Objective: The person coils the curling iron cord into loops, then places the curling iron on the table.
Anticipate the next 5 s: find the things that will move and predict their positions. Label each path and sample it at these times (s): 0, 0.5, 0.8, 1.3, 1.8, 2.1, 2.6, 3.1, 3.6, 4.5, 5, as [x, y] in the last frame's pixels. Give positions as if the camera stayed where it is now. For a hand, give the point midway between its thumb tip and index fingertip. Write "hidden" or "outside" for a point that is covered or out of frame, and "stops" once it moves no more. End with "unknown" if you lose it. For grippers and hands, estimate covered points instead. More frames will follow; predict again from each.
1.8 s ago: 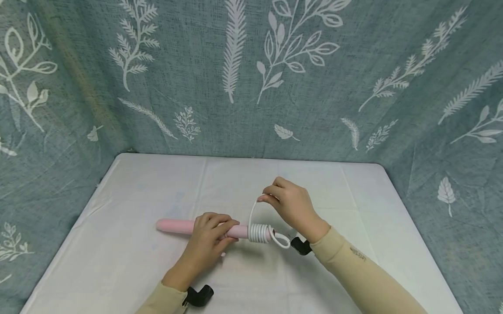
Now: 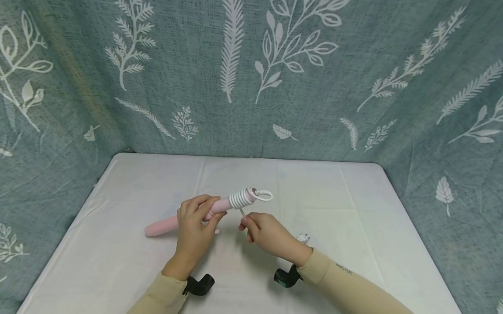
pink curling iron with white cord: [201, 214] [194, 211] [192, 213] [197, 221] [207, 230] [210, 231] [212, 233] [212, 232] [208, 226] [201, 217] [199, 217]
left hand: [215, 206] [209, 200] [209, 202] [215, 213] [224, 227] [225, 229] [228, 232] [225, 230] [221, 224] [216, 211] [215, 210]
right hand: [232, 225] [239, 233] [233, 235] [233, 227] [237, 217] [239, 212] [243, 206] [244, 205] [240, 217] [226, 238] [231, 236]

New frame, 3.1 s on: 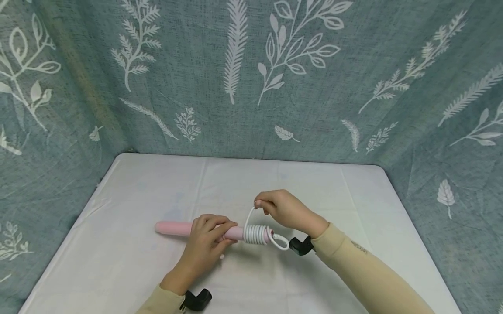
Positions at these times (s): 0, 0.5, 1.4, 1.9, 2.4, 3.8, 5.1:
pink curling iron with white cord: [214, 232] [210, 225] [203, 217] [201, 216] [198, 222] [214, 233] [205, 222]
left hand: [227, 230] [223, 224] [218, 211] [218, 210] [217, 216] [229, 235] [222, 216]
right hand: [246, 206] [243, 218] [228, 238] [233, 236] [235, 245] [248, 213] [231, 230]

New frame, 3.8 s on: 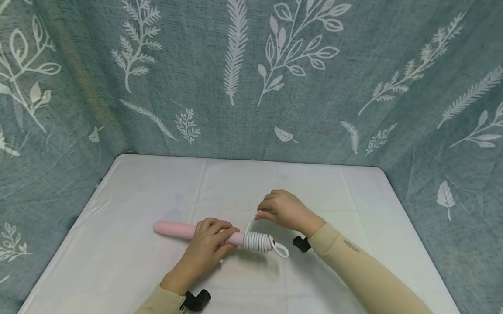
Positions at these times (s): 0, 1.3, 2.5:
pink curling iron with white cord: [214, 235] [205, 223] [200, 214]
left hand: [229, 237] [222, 217] [220, 201]
right hand: [248, 215] [231, 231] [239, 213]

